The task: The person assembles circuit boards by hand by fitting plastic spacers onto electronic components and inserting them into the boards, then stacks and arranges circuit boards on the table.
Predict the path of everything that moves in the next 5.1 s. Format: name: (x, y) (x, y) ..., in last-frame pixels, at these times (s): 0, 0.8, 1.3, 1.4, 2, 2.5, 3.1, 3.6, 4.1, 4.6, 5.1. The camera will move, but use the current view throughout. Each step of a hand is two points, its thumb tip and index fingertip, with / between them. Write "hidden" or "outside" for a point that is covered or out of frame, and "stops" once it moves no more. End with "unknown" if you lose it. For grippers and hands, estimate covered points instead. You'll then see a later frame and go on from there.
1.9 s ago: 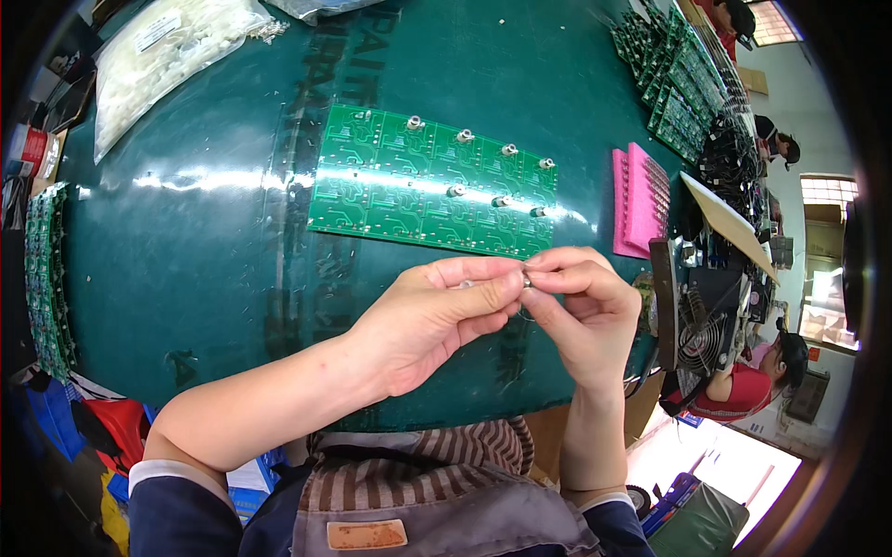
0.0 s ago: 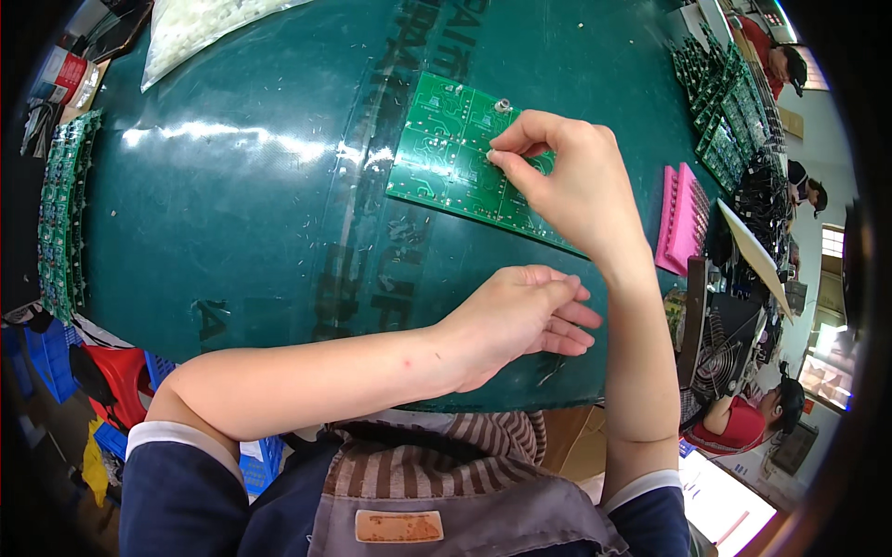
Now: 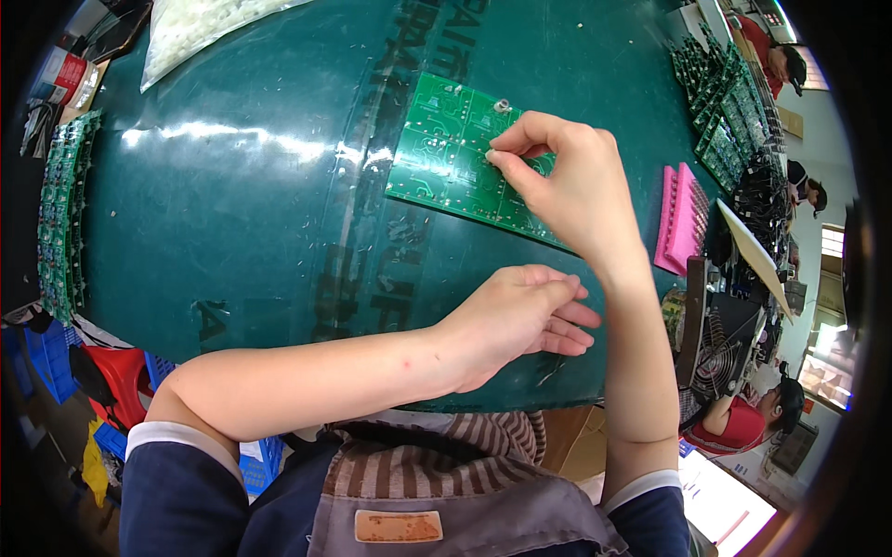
small metal component with leads: hidden hidden hidden (682, 180) (604, 245) (595, 247) (596, 250) (536, 122) (454, 75) (452, 78) (448, 79)
left hand: (578, 277)/(583, 300) (572, 273)/(576, 283) (568, 251)/(570, 251) (565, 240)/(568, 240) (568, 235)/(577, 233) (564, 234)/(574, 231) (572, 236)/(578, 232) (556, 202)/(563, 210) (542, 238)/(554, 241) (544, 218)/(563, 249) (553, 223)/(559, 241)
right hand: (504, 155)/(507, 147) (688, 183)/(692, 177) (696, 188)/(698, 183) (681, 192)/(681, 185) (603, 257)/(613, 243) (593, 261)/(602, 249) (591, 265)/(600, 254) (547, 137)/(546, 117) (466, 76)/(463, 68) (466, 81)/(463, 72) (464, 83)/(463, 74)

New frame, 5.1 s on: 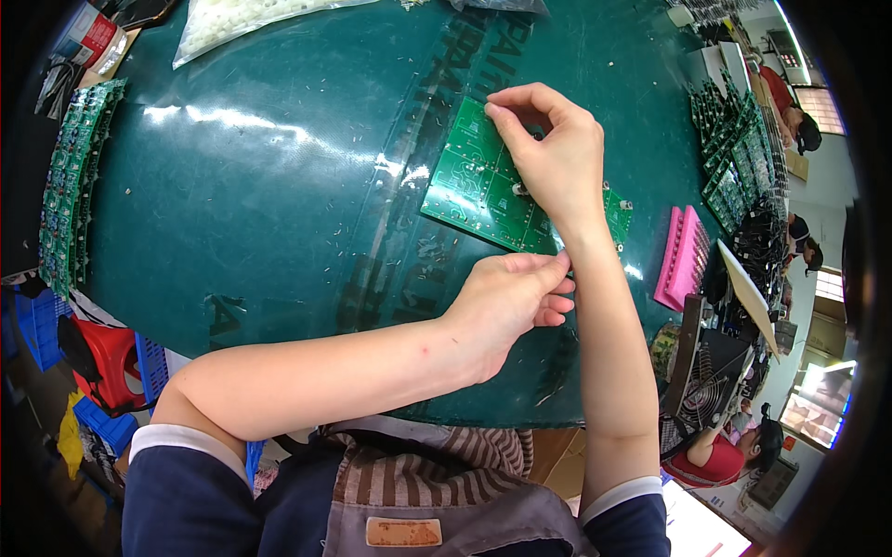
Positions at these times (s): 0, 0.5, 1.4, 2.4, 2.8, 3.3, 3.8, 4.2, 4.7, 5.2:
green circuit board panel: (513, 185) (513, 185) (513, 185) (513, 185) (513, 185) (513, 185) (513, 185) (513, 185) (513, 185) (547, 205)
gray antistatic bag: (499, 4) (499, 4) (499, 4) (499, 4) (499, 4) outside outside outside outside outside
small metal component with leads: hidden hidden (597, 249) (600, 254) (594, 235) (476, 154) (472, 155) (472, 160) (464, 157) (542, 60)
left hand: (570, 253)/(572, 270) (574, 275)/(576, 280) (578, 251)/(587, 252) (584, 241)/(587, 235) (596, 222)/(590, 232) outside outside outside outside (499, 273)/(527, 241)
right hand: (502, 111)/(501, 102) (689, 184)/(692, 178) (607, 256)/(613, 242) (610, 264)/(617, 245) (595, 245)/(598, 226) (494, 154)/(493, 149) (487, 156)/(489, 154) (482, 164)/(488, 164) (477, 169)/(489, 167) (770, 400)/(777, 406)

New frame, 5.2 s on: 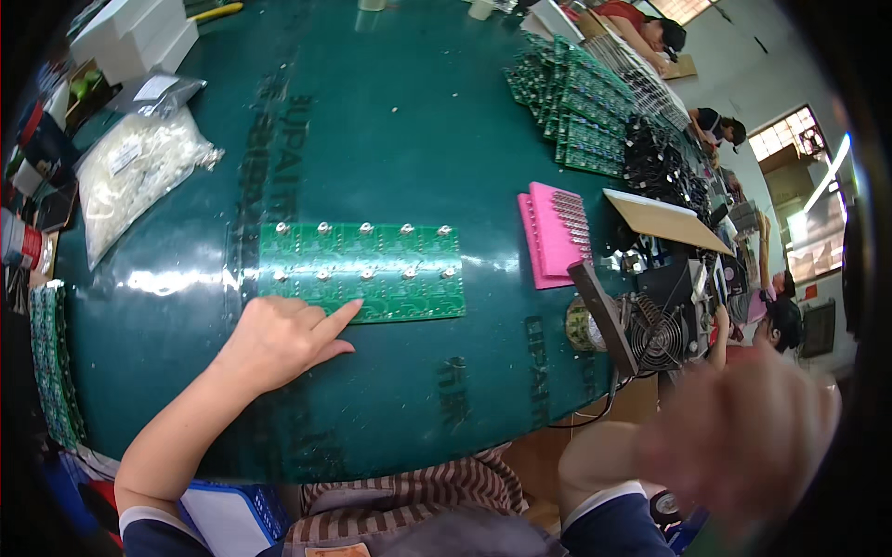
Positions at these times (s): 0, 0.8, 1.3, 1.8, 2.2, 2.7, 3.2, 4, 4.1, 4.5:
green circuit board panel: (364, 272) (386, 160) (398, 142) stops
green circuit board panel: hidden hidden hidden hidden (575, 66) (585, 73) (576, 65) (564, 76) (567, 76) (585, 48)
stack of populated green circuit boards: (591, 136) (591, 136) (591, 136) (591, 136) (592, 145) (580, 149) stops
left hand: (343, 344)/(348, 311) (339, 214)/(344, 193) (341, 216)/(347, 200) (393, 187)/(401, 180) (404, 197)/(405, 191) (364, 210)/(362, 209) (422, 123)/(414, 133) (538, 43)/(527, 54) (538, 47)/(531, 54) (556, 28)/(555, 33)
right hand: (633, 345)/(655, 345) (703, 248)/(699, 252) (577, 103)/(586, 65) (592, 108)/(585, 53) (610, 118)/(602, 74) (577, 152)/(562, 117) (580, 94)/(583, 84) (540, 32)/(551, 40) (545, 31)/(554, 38) (585, 17)/(589, 20)

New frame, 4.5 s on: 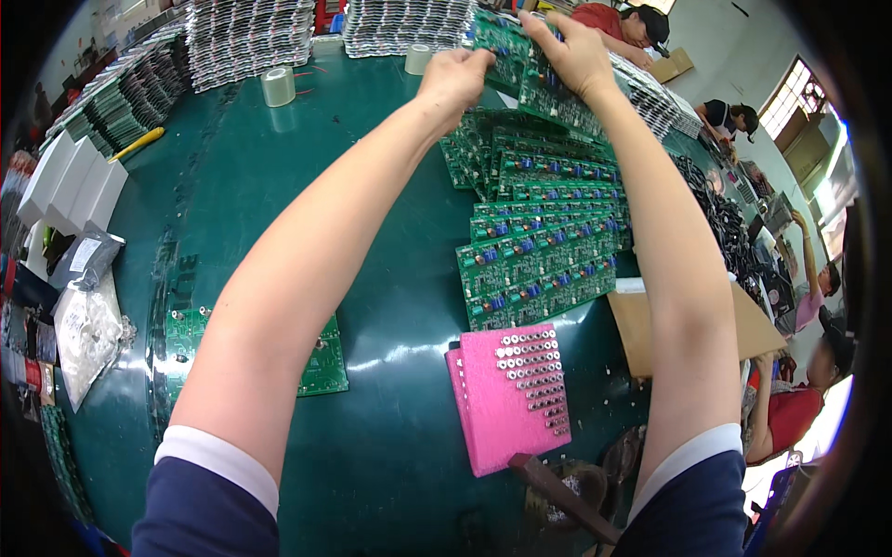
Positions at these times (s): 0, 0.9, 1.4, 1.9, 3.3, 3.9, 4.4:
green circuit board panel: (541, 72) (519, 120) (348, 205) (280, 540) (283, 473) stops
green circuit board panel: hidden (519, 169) (381, 321) outside outside stops
small metal component with leads: hidden hidden hidden hidden hidden (498, 361) (321, 529)
left hand: (491, 55)/(495, 64) (428, 128)/(432, 146) (167, 275)/(181, 292) (209, 545)/(206, 531) outside/(236, 527) (202, 504)/(215, 472) (283, 498)/(315, 498)
right hand: (521, 25)/(538, 28) (502, 220)/(546, 205) (529, 194)/(530, 170) outside/(329, 548) (340, 511)/(291, 444) (519, 342)/(524, 328) (376, 492)/(380, 482)

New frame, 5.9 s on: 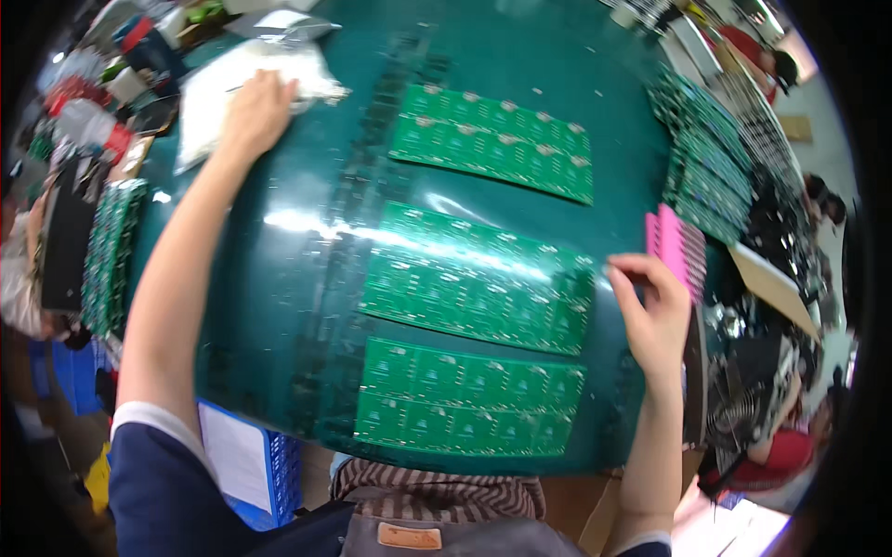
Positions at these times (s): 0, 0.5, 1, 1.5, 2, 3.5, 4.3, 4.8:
clear bag of white spacers: (244, 84) (263, 81) (267, 83) (285, 81) (263, 99) stops
small metal component with leads: (606, 267) (592, 256) stops
small metal component with leads: hidden hidden hidden hidden hidden (694, 232) (565, 336) (562, 254)
handful of white plastic spacers: hidden hidden hidden hidden hidden (415, 263) (453, 317) (474, 346)
left hand: (294, 82)/(276, 86) (299, 86)/(282, 91) (297, 97)/(285, 99) (273, 69)/(274, 86) (253, 48)/(257, 59) (447, 230)/(448, 232) (527, 326)/(542, 321) (504, 315)/(524, 312)
right hand: (615, 275)/(617, 264) (601, 256)/(597, 246) (600, 259)/(597, 251) (607, 267)/(607, 251) (690, 480)/(675, 466) (692, 238)/(690, 234) (566, 345)/(572, 328) (576, 257)/(578, 249)

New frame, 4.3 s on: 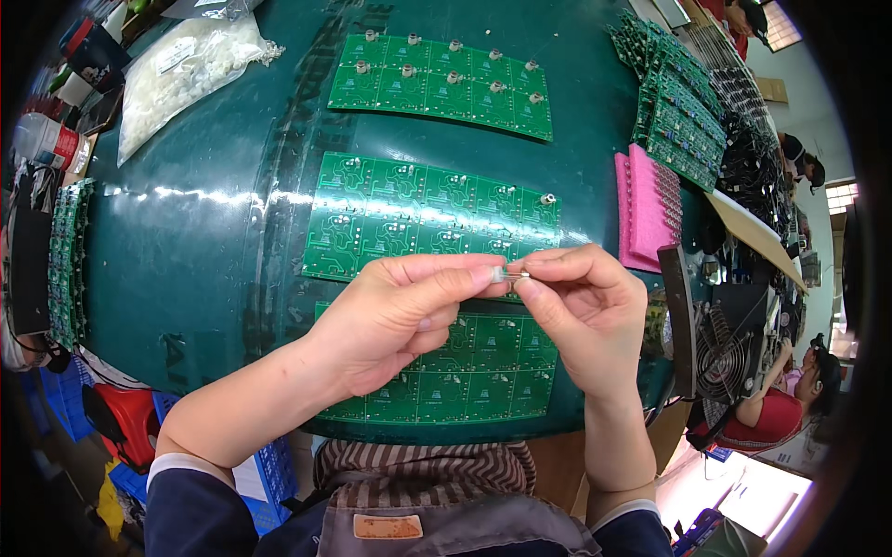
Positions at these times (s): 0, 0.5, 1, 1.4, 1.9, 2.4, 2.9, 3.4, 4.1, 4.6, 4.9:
small metal component with leads: (520, 276) (511, 186) (502, 181) (500, 183) (499, 184) (500, 188) (500, 188) (500, 188) hidden hidden hidden
small metal component with leads: hidden hidden hidden hidden hidden hidden (656, 169) (571, 202) (477, 208) (462, 169) (458, 170)
handful of white plastic spacers: (396, 271) (425, 301) (428, 321) (424, 324) (421, 324) (395, 274) (396, 285) (401, 287) (397, 280) (422, 314) (418, 306)
left hand: (479, 272)/(498, 267) (453, 262)/(477, 259) (449, 273)/(475, 278) (449, 271)/(470, 281) (446, 255)/(466, 290) (445, 254)/(466, 253) (450, 267)/(468, 267) (452, 270)/(470, 267) (452, 253)/(469, 250) (436, 263)/(464, 263) (435, 261)/(467, 260)
right hand: (527, 290)/(532, 270) (530, 194)/(531, 186) (523, 179)/(523, 172) (521, 182)/(520, 174) (521, 183)/(520, 175) (527, 195)/(530, 186) (659, 171)/(663, 167) (592, 196)/(593, 188) (494, 221)/(492, 210) (476, 168)/(477, 161) (472, 171)/(474, 164)

